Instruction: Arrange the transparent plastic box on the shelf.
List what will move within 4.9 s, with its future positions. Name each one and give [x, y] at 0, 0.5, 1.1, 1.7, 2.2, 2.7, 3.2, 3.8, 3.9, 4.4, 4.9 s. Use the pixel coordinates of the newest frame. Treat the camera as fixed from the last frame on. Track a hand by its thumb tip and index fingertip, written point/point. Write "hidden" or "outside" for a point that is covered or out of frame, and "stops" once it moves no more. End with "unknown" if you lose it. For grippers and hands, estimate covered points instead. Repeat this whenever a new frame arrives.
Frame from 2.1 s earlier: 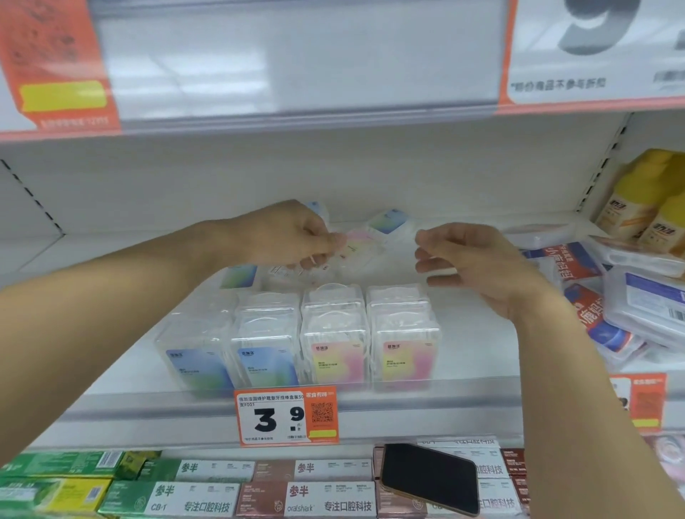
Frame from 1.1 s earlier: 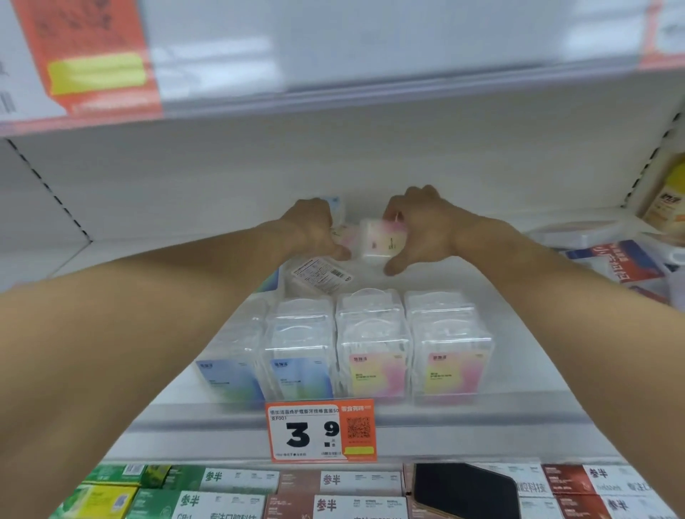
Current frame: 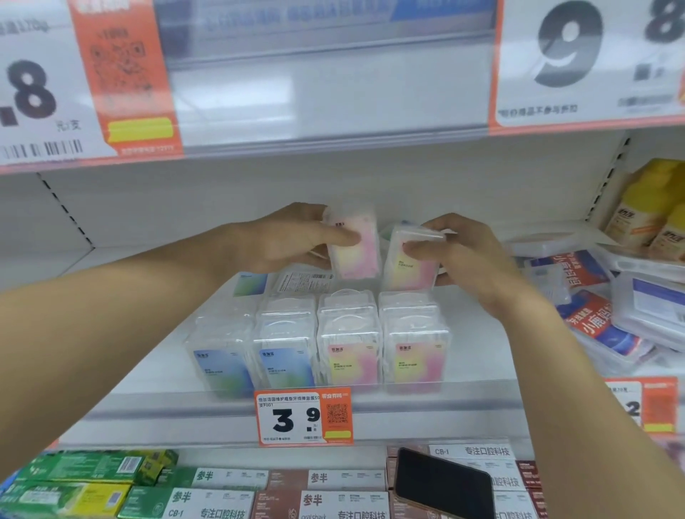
clear floss box with pink label: [353, 242] [332, 285] [330, 287] [345, 283] [345, 283] [345, 283] hidden hidden hidden hidden hidden
clear floss box with pink label: [413, 258] [418, 284] [408, 281] [403, 284] [402, 283] [398, 281] hidden hidden hidden hidden hidden
clear floss box with pink label: hidden hidden hidden hidden hidden [257, 256] [249, 250] [240, 255] [240, 254] [237, 247] [223, 240]
clear floss box with blue label: [302, 282] [302, 282] [302, 282] [302, 282] [302, 282] [302, 282] [302, 282] [272, 272] [265, 278] [285, 273] [291, 263]
left hand: [356, 246]/[358, 233] [368, 266]/[367, 270] [358, 270]/[350, 288] [367, 274]/[363, 295] [363, 275]/[362, 296] [280, 238]/[278, 221] [258, 272]/[244, 232] [242, 270]/[235, 245] [240, 269]/[233, 248] [245, 262]/[224, 225] [204, 243]/[196, 213]
right hand: [407, 247]/[415, 239] [409, 263]/[414, 277] [400, 257]/[412, 281] [396, 265]/[402, 285] [396, 268]/[401, 287] [415, 195]/[413, 194] [306, 296]/[289, 271] [300, 281]/[302, 248] [300, 294]/[303, 263] [296, 295]/[310, 269] [289, 257]/[304, 228]

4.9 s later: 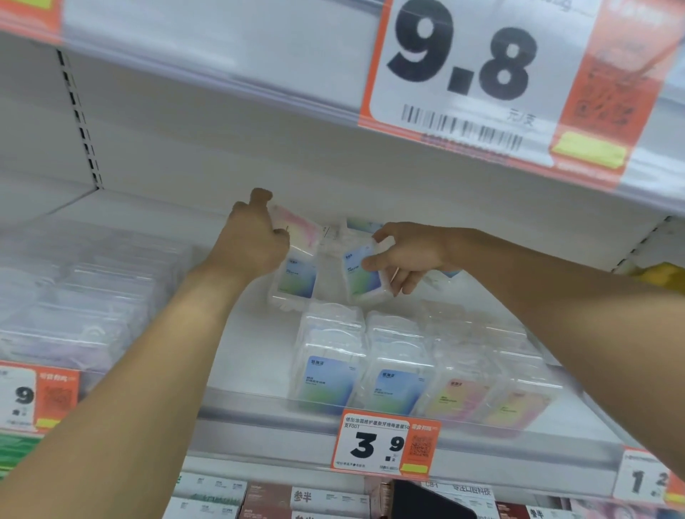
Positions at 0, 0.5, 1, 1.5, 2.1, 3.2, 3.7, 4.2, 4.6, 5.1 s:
clear floss box with pink label: [296, 230] [289, 242] hidden hidden [309, 252] [309, 252] [299, 261] [326, 243] [340, 247] [343, 227]
clear floss box with blue label: [365, 273] [357, 280] [371, 280] [383, 287] [391, 304] stops
clear floss box with blue label: [295, 279] [295, 279] [309, 271] [333, 280] [332, 297] stops
clear floss box with blue label: [363, 227] [363, 227] [363, 227] [363, 227] [363, 227] [363, 227] [377, 258] [402, 260] [382, 283] [369, 280]
left hand: [275, 227]/[268, 192] [295, 247]/[260, 255] [313, 304]/[297, 268] [340, 253]/[340, 270] [343, 275]/[348, 283] [307, 246]/[293, 230] [301, 279]/[277, 250] [320, 228]/[321, 191] [336, 229]/[336, 205] [336, 209]/[335, 182]
right hand: [364, 267]/[371, 239] [350, 276]/[355, 255] [379, 289]/[362, 250] [372, 267]/[371, 272] [371, 295]/[378, 298] [369, 235]/[367, 215] [367, 267]/[382, 247] [410, 260]/[406, 237] [388, 290]/[379, 276] [381, 278]/[368, 268]

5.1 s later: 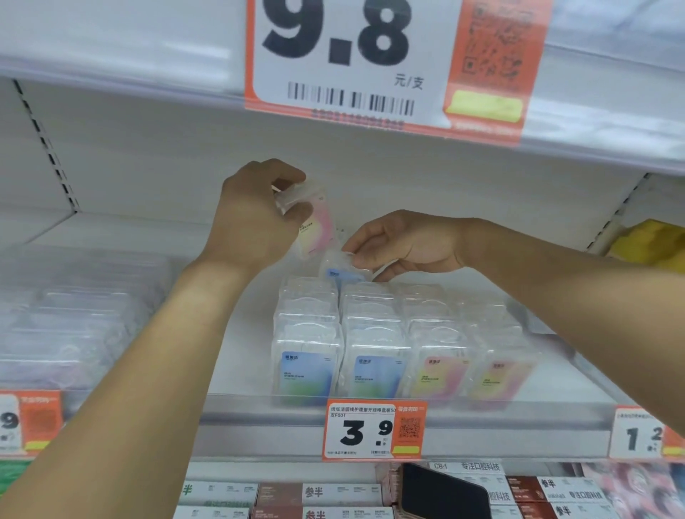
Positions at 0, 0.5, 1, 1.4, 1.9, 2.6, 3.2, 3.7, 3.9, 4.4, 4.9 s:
clear floss box with pink label: [310, 220] [301, 212] [380, 225] [443, 264] [474, 287] stops
clear floss box with blue label: [345, 270] [309, 265] [312, 274] stops
clear floss box with blue label: [427, 254] [427, 254] [427, 254] [427, 254] [427, 254] [425, 253] [372, 223] [261, 197] [262, 204] [307, 173] [363, 225]
clear floss box with pink label: [320, 235] [320, 235] [320, 235] [320, 235] [320, 235] [320, 235] [316, 234] [313, 234] [315, 240] [372, 173] [413, 210]
left hand: [304, 203]/[299, 176] [295, 194]/[296, 164] [355, 211]/[347, 171] [334, 253]/[305, 274] [337, 254]/[321, 285] [336, 255]/[311, 281] [374, 224]/[356, 185] [275, 199]/[255, 173] [276, 201]/[254, 177] [324, 166]/[293, 133] [370, 235]/[358, 196]
right hand: [357, 266]/[345, 258] [331, 257]/[333, 257] [395, 188]/[387, 191] [454, 247]/[439, 248] [471, 286]/[448, 283] [415, 248]/[436, 242] [367, 207]/[376, 194] [320, 249]/[326, 229] [320, 250]/[327, 225] [391, 147]/[363, 170] [407, 224]/[402, 199]

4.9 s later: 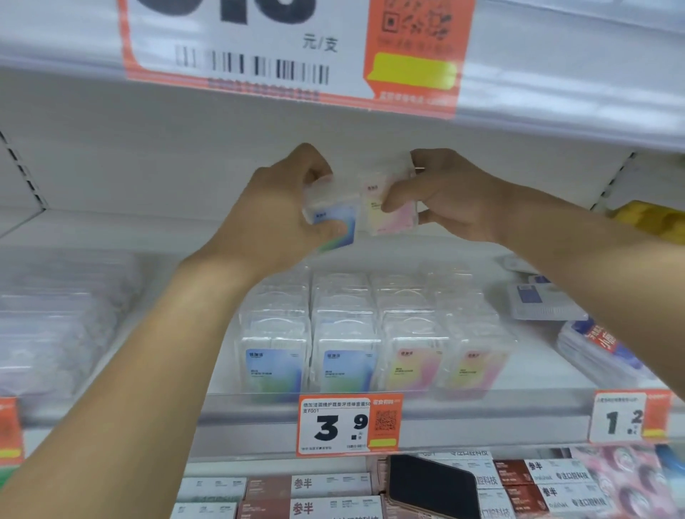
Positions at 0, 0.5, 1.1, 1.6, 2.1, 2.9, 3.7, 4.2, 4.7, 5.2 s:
clear floss box with blue label: [333, 214] [342, 249] [336, 263] [343, 264] [340, 263] [340, 263] [340, 263] [340, 263] [348, 264] [349, 265]
clear floss box with pink label: [389, 197] [397, 250] [396, 269] stops
left hand: [341, 224]/[327, 183] [354, 263]/[353, 232] [338, 224]/[330, 249] [339, 238]/[313, 265] [311, 236]/[302, 259] [269, 210]/[265, 240] [285, 299]/[266, 248] [302, 258]/[280, 225] [349, 244]/[325, 270] [354, 248]/[333, 270]
right hand: [382, 211]/[378, 186] [384, 258]/[377, 243] [382, 260]/[408, 278] [382, 261]/[401, 281] [412, 255]/[408, 272] [459, 249]/[445, 259] [459, 305]/[462, 257] [493, 263]/[480, 245] [413, 251]/[398, 257] [415, 250]/[393, 257]

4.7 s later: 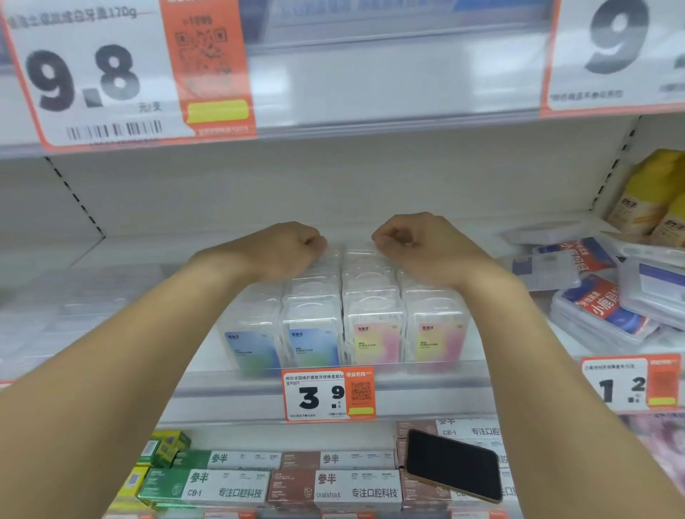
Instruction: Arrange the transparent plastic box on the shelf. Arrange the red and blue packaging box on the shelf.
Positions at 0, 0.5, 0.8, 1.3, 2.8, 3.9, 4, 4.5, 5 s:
red and blue floss box: [605, 308] [605, 308] [605, 308] [605, 308] [531, 278] [617, 290] [625, 306] [617, 327] [635, 328]
red and blue floss box: hidden hidden hidden hidden [598, 288] outside outside [681, 308] [678, 320]
red and blue floss box: [655, 289] [655, 289] [655, 289] [655, 289] [566, 248] [613, 248] stops
left hand: [324, 237]/[305, 262] [328, 239]/[314, 262] [327, 240]/[313, 262] [362, 218]/[364, 219] [540, 290]/[518, 254] [640, 303]/[597, 287] [681, 338]/[614, 293] [618, 329]/[590, 295] [636, 331]/[598, 293]
right hand: [381, 237]/[371, 244] [385, 235]/[367, 244] [386, 235]/[366, 247] [456, 210]/[441, 204] [584, 308]/[600, 258] outside outside outside [683, 330]/[673, 315]

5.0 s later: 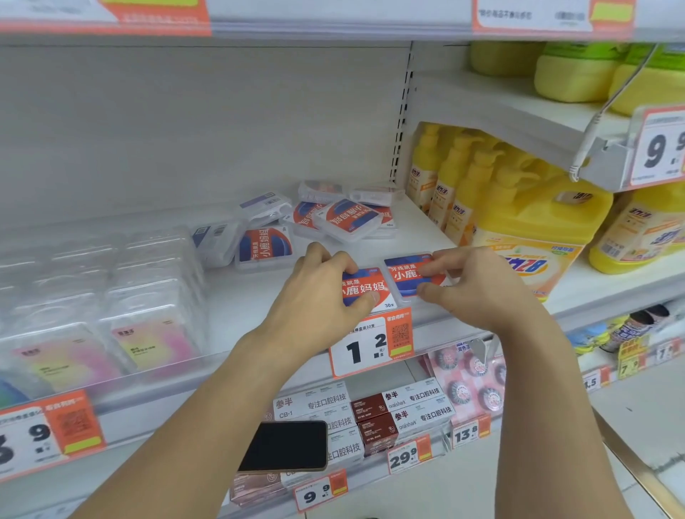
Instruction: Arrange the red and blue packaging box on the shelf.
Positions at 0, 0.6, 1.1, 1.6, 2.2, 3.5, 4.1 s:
red and blue floss box: [215, 242] [215, 242] [211, 238] [291, 184] [351, 263] [344, 248] [336, 241]
red and blue floss box: [264, 245] [264, 245] [255, 238] [358, 205] [441, 252] [392, 212] [377, 228]
left hand: [379, 290]/[358, 259] [275, 195]/[255, 183] [243, 239]/[220, 229] [307, 159]/[308, 171] [372, 246]/[354, 222] [357, 263]/[339, 232] [374, 253]/[323, 222]
right hand: [419, 283]/[419, 270] [292, 233]/[297, 219] [263, 264]/[271, 253] [367, 230]/[384, 207] [435, 256]/[451, 248] [421, 208]/[434, 193] [395, 242]/[393, 219]

